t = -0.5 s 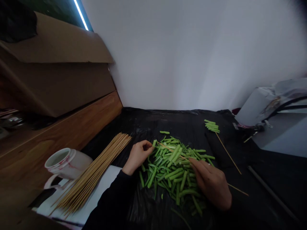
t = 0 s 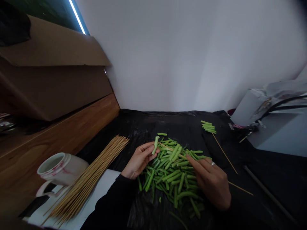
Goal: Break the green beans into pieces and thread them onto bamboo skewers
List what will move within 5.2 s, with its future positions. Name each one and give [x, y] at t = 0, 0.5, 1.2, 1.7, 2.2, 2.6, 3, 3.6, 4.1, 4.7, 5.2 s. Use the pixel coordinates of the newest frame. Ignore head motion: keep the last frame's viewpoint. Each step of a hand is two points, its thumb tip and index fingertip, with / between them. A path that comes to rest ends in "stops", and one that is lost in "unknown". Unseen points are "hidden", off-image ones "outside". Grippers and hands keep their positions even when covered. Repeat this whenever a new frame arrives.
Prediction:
bamboo skewer with green bean pieces: [184, 157] [183, 158] [182, 158] [182, 160] [182, 162] [182, 164] [183, 163] [183, 164] [181, 165] [187, 156] [191, 152]
green bean piece: [155, 145] [155, 144] [156, 143] [157, 145] [157, 145] [157, 145] [158, 146] [162, 151] [168, 155] [174, 149] [179, 144]
left hand: [156, 147]/[157, 144] [156, 147]/[156, 143] [155, 146]/[156, 143] [156, 148]/[156, 145] [156, 149]/[155, 145] [156, 149]/[155, 146] [157, 151]/[156, 147] [163, 156]/[162, 153] [168, 160]/[168, 155] [161, 149]/[161, 147] [161, 135]/[164, 135]
right hand: [196, 166]/[186, 156] [196, 168]/[185, 158] [197, 169]/[185, 158] [197, 170]/[184, 160] [195, 172]/[184, 162] [193, 173]/[183, 165] [195, 172]/[184, 165] [193, 173]/[183, 166] [191, 174]/[181, 166] [198, 167]/[188, 157] [200, 160]/[192, 152]

